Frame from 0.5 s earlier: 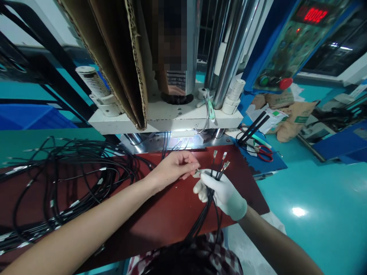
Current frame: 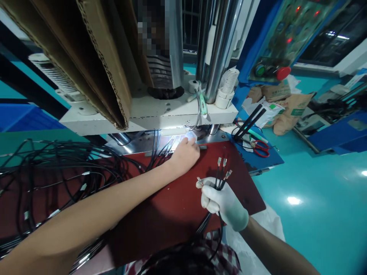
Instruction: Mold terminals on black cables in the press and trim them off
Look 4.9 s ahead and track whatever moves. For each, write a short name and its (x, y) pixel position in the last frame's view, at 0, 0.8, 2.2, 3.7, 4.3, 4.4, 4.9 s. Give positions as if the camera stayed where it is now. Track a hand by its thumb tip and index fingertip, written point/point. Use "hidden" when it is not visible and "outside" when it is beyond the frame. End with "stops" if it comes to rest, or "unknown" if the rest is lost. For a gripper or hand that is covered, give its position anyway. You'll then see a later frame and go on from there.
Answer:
black cable bunch with bare metal terminals: (214, 202) (206, 204) (197, 212) (192, 216) (190, 213) (191, 213) (195, 215)
long metal terminal holder bar: (198, 148) (191, 167) (178, 163) (178, 167) (181, 171) stops
left hand: (196, 151)/(195, 152) (196, 159)/(194, 170) (183, 159)/(177, 170) (183, 163)/(177, 174) (184, 166)/(181, 177) stops
right hand: (200, 186)/(196, 188) (189, 185)/(189, 195) (184, 178)/(182, 189) (187, 172)/(185, 175) (176, 185)/(177, 192) (175, 186)/(177, 193) (183, 194)/(192, 182)

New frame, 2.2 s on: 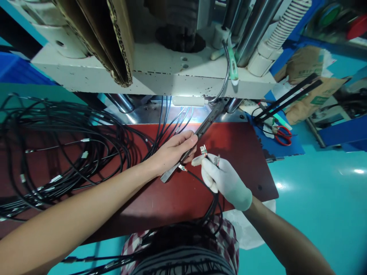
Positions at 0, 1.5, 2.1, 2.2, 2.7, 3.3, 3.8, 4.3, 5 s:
black cable bunch with bare metal terminals: (214, 197) (207, 200) (207, 197) (207, 197) (210, 199) (206, 203) (209, 197) (206, 197) (207, 194)
long metal terminal holder bar: (194, 140) (191, 146) (196, 152) (196, 152) (195, 147) (200, 150) (197, 149) (197, 152) (196, 153)
left hand: (201, 136)/(192, 148) (201, 141)/(191, 152) (203, 145)/(195, 156) (203, 147)/(194, 157) (203, 147)/(193, 156) (202, 146)/(196, 156) (202, 145)/(197, 156) (206, 153)/(196, 160) (205, 150)/(194, 159)
right hand: (200, 158)/(196, 170) (204, 152)/(200, 155) (190, 165)/(190, 172) (189, 166)/(190, 173) (196, 175)/(205, 163) (228, 156)/(225, 156) (204, 162)/(203, 165) (198, 160)/(204, 176) (211, 160)/(209, 161)

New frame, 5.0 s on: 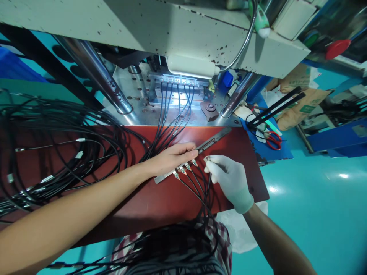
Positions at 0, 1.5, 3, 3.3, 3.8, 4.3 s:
black cable bunch with bare metal terminals: (203, 194) (194, 180) (200, 187) stops
black cable bunch with molded terminals: (164, 131) (164, 131) (181, 156) (159, 158) (157, 157) (156, 161)
translucent plastic molding runner: (178, 85) hidden hidden (173, 116) (173, 121) (173, 121)
left hand: (202, 153)/(191, 161) (202, 161)/(193, 155) (192, 149)/(198, 162) (176, 157)/(185, 160) (180, 158)/(185, 159) (181, 163)/(183, 181)
right hand: (207, 162)/(204, 164) (196, 144)/(195, 148) (161, 93)/(178, 107) (168, 122)/(175, 116) (177, 129)/(186, 126) (173, 132)/(173, 148)

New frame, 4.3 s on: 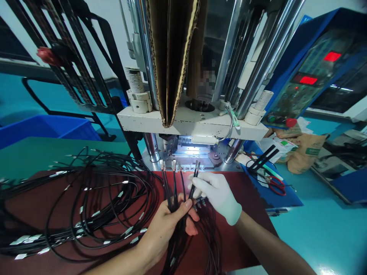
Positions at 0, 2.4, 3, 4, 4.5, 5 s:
black cable bunch with molded terminals: (177, 200) (134, 229) (134, 229) hidden hidden hidden
single black cable with terminal: (193, 184) (203, 210) (199, 235) hidden hidden hidden
left hand: (196, 199)/(196, 216) (135, 189)/(133, 193) (202, 197)/(201, 206) unknown
right hand: (192, 178)/(190, 189) (202, 198)/(190, 210) (198, 232)/(190, 246) (265, 160)/(262, 156) (271, 155)/(269, 151) (326, 174)/(307, 174)

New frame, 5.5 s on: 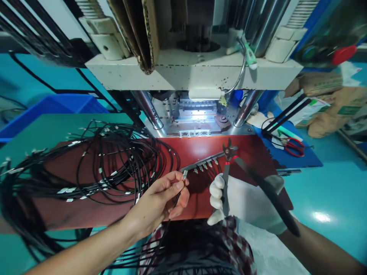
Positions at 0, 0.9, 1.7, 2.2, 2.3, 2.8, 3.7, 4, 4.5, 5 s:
single black cable with terminal: (178, 194) (168, 194) (173, 200) (176, 200) (176, 200) (178, 201) (183, 204) stops
cutting pliers with black and red handles: (231, 168) (205, 176) (209, 185) (209, 187) (209, 187) (211, 187) (214, 189) (215, 193) (217, 194) (224, 190)
left hand: (187, 181)/(185, 185) (178, 178)/(183, 181) (187, 184)/(183, 183) (188, 187)/(184, 186) (189, 187)/(183, 186) (189, 184)/(184, 188) (195, 180)/(191, 192) (193, 184)/(192, 192) (193, 199)/(194, 195) (194, 197)/(195, 192)
right hand: (275, 182)/(224, 183) (218, 190)/(193, 186) (222, 192)/(214, 170) (222, 197)/(214, 174) (223, 196)/(214, 173) (233, 187)/(219, 176) (234, 185)/(221, 178) (234, 200)/(220, 188) (236, 205)/(225, 197) (231, 214)/(223, 204)

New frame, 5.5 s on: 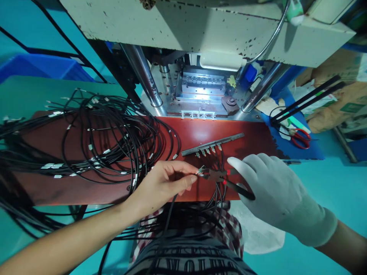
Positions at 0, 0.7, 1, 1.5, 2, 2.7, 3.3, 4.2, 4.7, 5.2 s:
single black cable with terminal: (179, 189) (179, 184) (179, 184) (174, 177) (181, 178) (184, 179) (187, 179) (188, 181) (189, 177) (189, 174)
cutting pliers with black and red handles: (227, 178) (225, 180) (225, 182) (229, 165) (230, 174) (222, 171) (222, 175) (224, 172) (218, 171) (225, 168)
left hand: (198, 180)/(200, 176) (194, 184)/(202, 184) (193, 186)/(201, 188) (192, 172)/(192, 180) (197, 164)/(192, 174) (198, 169)/(199, 171) (197, 171)/(201, 165) (200, 170)/(204, 168) (198, 167)/(201, 164) (197, 163)/(203, 160)
right hand: (239, 180)/(231, 162) (248, 178)/(230, 165) (249, 182)/(230, 168) (241, 177)/(233, 161) (242, 180)/(234, 160) (240, 178)/(229, 162) (245, 178)/(232, 165) (239, 177)/(230, 173) (229, 178)/(225, 173) (235, 175)/(228, 167)

